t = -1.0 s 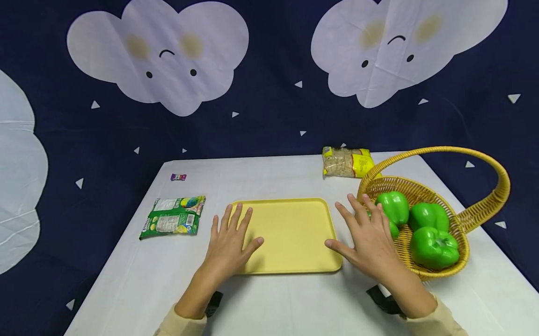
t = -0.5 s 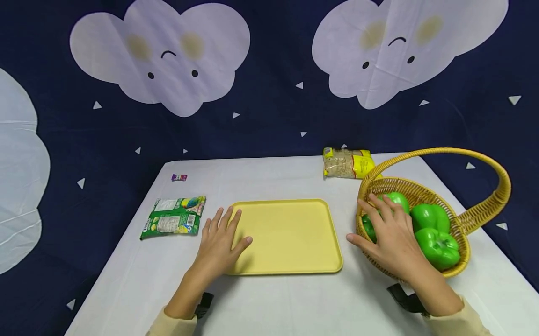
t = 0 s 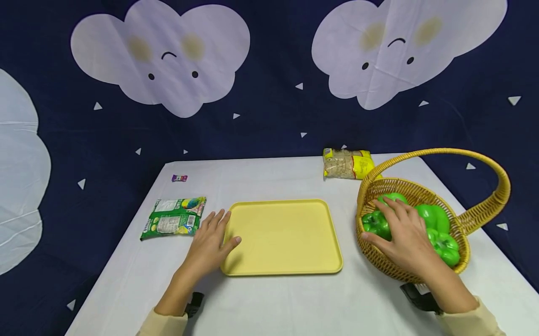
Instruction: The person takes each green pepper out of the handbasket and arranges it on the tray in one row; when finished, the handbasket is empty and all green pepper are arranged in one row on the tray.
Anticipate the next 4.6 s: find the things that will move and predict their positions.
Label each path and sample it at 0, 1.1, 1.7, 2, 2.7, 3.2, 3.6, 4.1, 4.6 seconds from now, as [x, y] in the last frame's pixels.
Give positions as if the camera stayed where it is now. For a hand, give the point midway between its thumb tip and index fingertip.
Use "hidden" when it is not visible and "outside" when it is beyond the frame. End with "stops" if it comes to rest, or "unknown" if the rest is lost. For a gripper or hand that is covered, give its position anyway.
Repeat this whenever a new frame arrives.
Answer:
green bell pepper: [380, 227] [380, 227] [380, 227] [378, 227] [379, 227] [379, 226] [382, 225] [386, 220] [370, 219]
left hand: [235, 225] [227, 231] [227, 233] [227, 235] [227, 239] unknown
right hand: [369, 217] [376, 220] [376, 222] [375, 222] [375, 222] [376, 222] [380, 220] [385, 216] [368, 215]

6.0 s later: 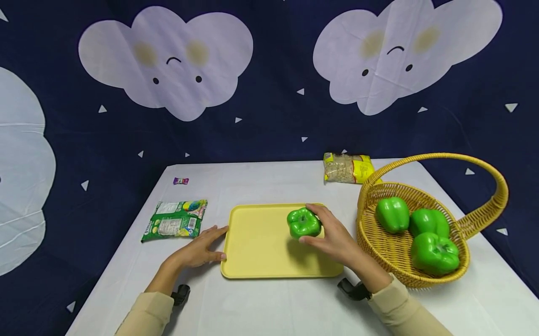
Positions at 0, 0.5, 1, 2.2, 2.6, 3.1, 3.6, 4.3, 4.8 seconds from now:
green bell pepper: [304, 224] [287, 226] [270, 229] [246, 230] [240, 230] [235, 230] stops
right hand: [303, 222] [286, 224] [269, 226] [246, 227] [243, 227] [238, 227] [239, 227] [264, 219] [297, 215]

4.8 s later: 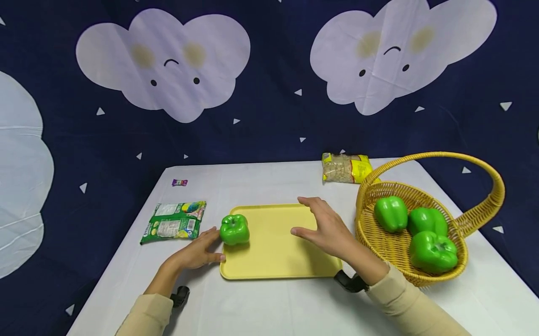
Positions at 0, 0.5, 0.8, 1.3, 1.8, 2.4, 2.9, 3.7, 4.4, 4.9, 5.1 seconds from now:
green bell pepper: [391, 215] [391, 215] [391, 215] [391, 215] [391, 215] [391, 215] [389, 214] [388, 215] [382, 221] stops
right hand: [296, 215] [331, 214] [350, 212] [373, 209] [381, 197] [379, 191] [381, 195] [382, 203] [372, 210] [371, 215] [371, 214]

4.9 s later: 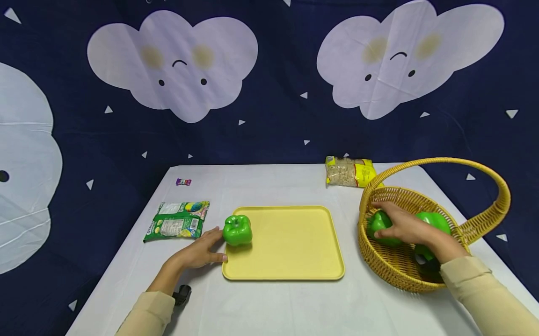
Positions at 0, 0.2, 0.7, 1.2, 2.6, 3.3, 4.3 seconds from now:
green bell pepper: [384, 228] [384, 228] [384, 227] [384, 227] [371, 224] [330, 226] [290, 226]
right hand: [374, 219] [375, 218] [375, 219] [377, 220] [370, 221] [333, 223] [292, 222]

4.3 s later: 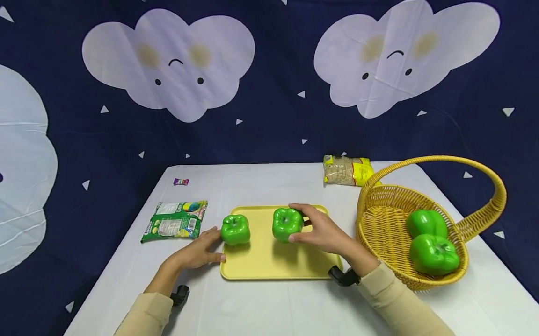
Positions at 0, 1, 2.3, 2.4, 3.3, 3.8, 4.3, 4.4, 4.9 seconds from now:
green bell pepper: [288, 225] [272, 228] [265, 228] stops
right hand: [290, 222] [275, 225] [269, 225] [269, 225] [287, 222] [316, 224] [357, 222] [366, 223] [403, 229]

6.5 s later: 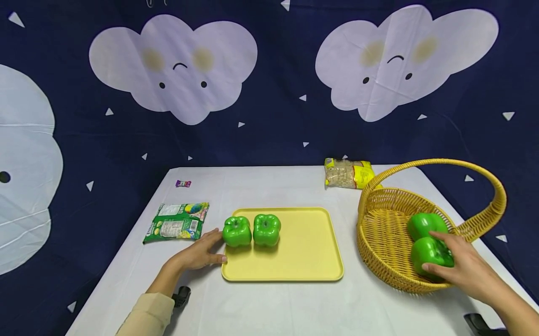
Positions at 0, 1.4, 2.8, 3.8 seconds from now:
green bell pepper: [432, 259] [419, 247] [347, 231] [314, 230]
right hand: [428, 249] [419, 243] [348, 228] [314, 227]

